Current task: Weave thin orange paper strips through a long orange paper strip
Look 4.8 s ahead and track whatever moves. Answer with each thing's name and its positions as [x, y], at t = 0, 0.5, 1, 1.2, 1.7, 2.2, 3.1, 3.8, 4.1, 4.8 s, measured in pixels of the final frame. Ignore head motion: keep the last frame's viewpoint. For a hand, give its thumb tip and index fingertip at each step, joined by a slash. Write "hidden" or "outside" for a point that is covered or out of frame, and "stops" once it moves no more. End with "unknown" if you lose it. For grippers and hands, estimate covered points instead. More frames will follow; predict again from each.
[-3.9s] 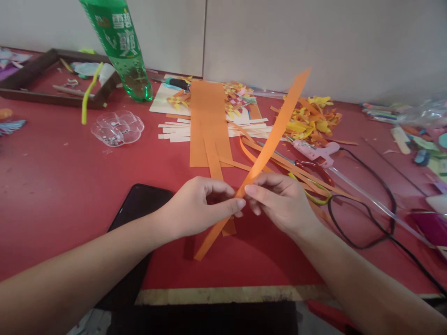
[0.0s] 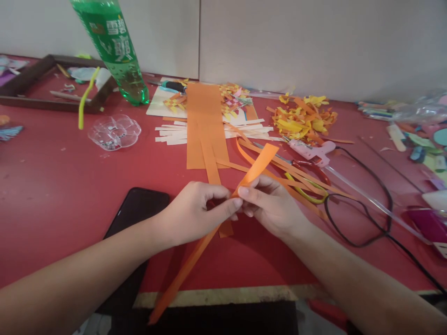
long creased orange paper strip: [210, 236] [203, 243] [199, 246] [199, 246] [200, 248] [194, 246] [198, 253] [204, 254] [208, 256] [236, 248]
left hand: [241, 202]/[240, 218] [242, 202]/[236, 219] [233, 204]/[237, 222] [234, 206]/[238, 223] [242, 201]/[238, 212] [238, 200]/[235, 211] [240, 206]/[245, 198] [238, 203]/[248, 181] [239, 211]/[252, 181] [244, 203]/[237, 154]
right hand: [240, 188]/[248, 196] [243, 183]/[252, 191] [249, 177]/[261, 190] [255, 172]/[265, 182] [246, 180]/[251, 191] [244, 181]/[252, 195] [254, 173]/[263, 182] [239, 191]/[246, 195] [245, 185]/[253, 187] [231, 187]/[240, 195]

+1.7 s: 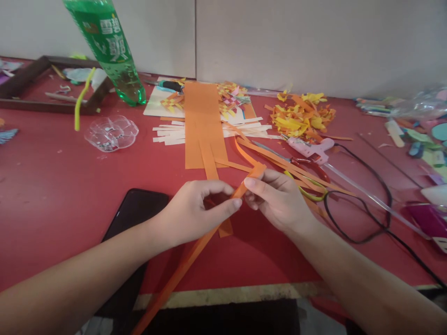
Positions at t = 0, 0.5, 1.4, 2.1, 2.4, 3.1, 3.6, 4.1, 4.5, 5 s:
long creased orange paper strip: [200, 248] [194, 246] [198, 254] [204, 255] [208, 256] [236, 248] [272, 236] [267, 260] [268, 262] [277, 256]
left hand: [241, 200]/[238, 212] [237, 199]/[234, 210] [240, 205]/[244, 197] [237, 202]/[247, 180] [238, 211]/[251, 180] [243, 202]/[236, 153] [228, 172]/[221, 175] [241, 202]/[233, 197] [242, 202]/[236, 201] [239, 186]/[235, 191]
right hand: [245, 178]/[250, 189] [243, 180]/[251, 194] [253, 172]/[262, 180] [238, 190]/[245, 194] [244, 184]/[252, 186] [230, 187]/[239, 194] [238, 195]/[250, 208] [238, 191]/[240, 195] [241, 197]/[245, 202] [241, 181]/[236, 201]

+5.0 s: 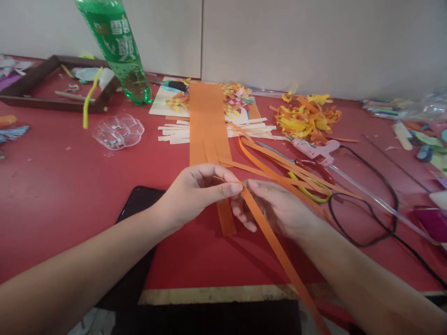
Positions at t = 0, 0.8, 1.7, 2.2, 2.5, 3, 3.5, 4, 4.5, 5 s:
long creased orange paper strip: [281, 255] [281, 255] [267, 258] [271, 256] [271, 257] [269, 257] [267, 258] [266, 260] [262, 262] [263, 264]
left hand: [244, 185]/[241, 190] [246, 188]/[234, 175] [246, 193]/[237, 182] [245, 193]/[235, 180] [244, 198]/[236, 186] [245, 198]/[233, 182] [243, 199]/[233, 181] [242, 197]/[230, 187] [246, 207]/[226, 196] [248, 205]/[227, 197]
right hand: [246, 180]/[240, 200] [241, 192]/[243, 194] [240, 187]/[240, 187] [236, 195]/[249, 201] [237, 194]/[243, 201] [235, 197]/[245, 204] [237, 196]/[247, 205] [243, 193]/[245, 195] [242, 197]/[246, 200] [243, 199]/[248, 201]

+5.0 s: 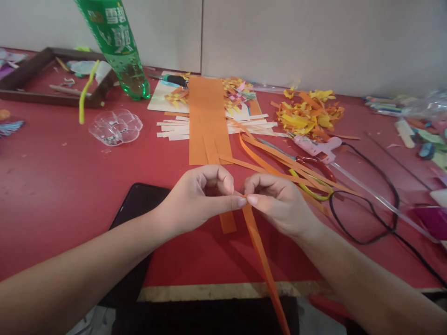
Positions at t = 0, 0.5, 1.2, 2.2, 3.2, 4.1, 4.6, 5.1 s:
long creased orange paper strip: [264, 262] [268, 254] [261, 220] [244, 204] [193, 151] [241, 219] [270, 228] [289, 248]
left hand: [249, 203]/[228, 194] [243, 185]/[220, 183] [236, 170]/[224, 166] [245, 194]/[233, 194] [183, 135]/[176, 146] [252, 211]/[238, 206] [230, 160]/[219, 153] [243, 181]/[240, 167]
right hand: [243, 196]/[249, 199] [245, 194]/[249, 196] [245, 191]/[249, 196] [243, 195]/[249, 198] [249, 188]/[255, 192] [241, 184]/[240, 189] [249, 205]/[262, 209] [245, 198]/[247, 203]

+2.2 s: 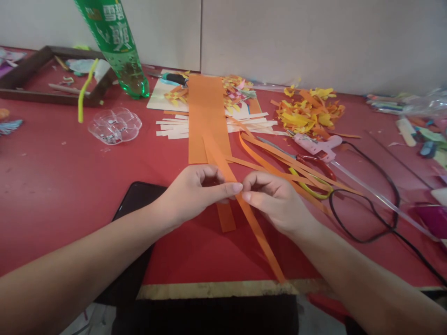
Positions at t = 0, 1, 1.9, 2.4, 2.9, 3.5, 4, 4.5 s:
long creased orange paper strip: [243, 203] [192, 150] [240, 217] [269, 226] [287, 246] [280, 249] [278, 251] [266, 252]
left hand: [244, 193]/[232, 192] [182, 133]/[175, 144] [251, 209]/[237, 204] [229, 159]/[218, 151] [242, 179]/[239, 166] [242, 183]/[238, 160] [242, 180]/[233, 168] [249, 199]/[236, 184]
right hand: [242, 194]/[248, 196] [248, 186]/[254, 191] [240, 182]/[239, 188] [248, 204]/[261, 208] [243, 196]/[246, 202] [243, 191]/[244, 184] [242, 192]/[247, 184] [248, 189]/[251, 193]

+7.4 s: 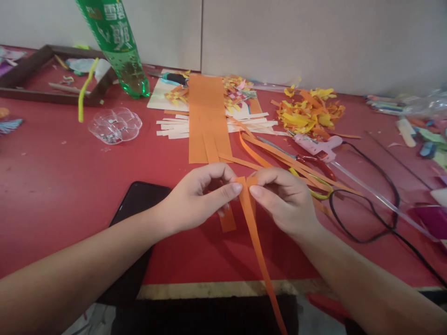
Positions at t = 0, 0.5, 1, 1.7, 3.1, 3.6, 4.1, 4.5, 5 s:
long creased orange paper strip: [259, 253] [261, 252] [269, 255] [265, 253] [260, 251] [263, 246] [254, 244] [254, 242] [253, 237]
left hand: [245, 184]/[233, 193] [243, 182]/[233, 191] [249, 191]/[237, 200] [245, 184]/[233, 192] [249, 192]/[234, 203] [251, 190]/[233, 201] [249, 191]/[234, 200] [246, 186]/[234, 197] [250, 196]/[238, 205]

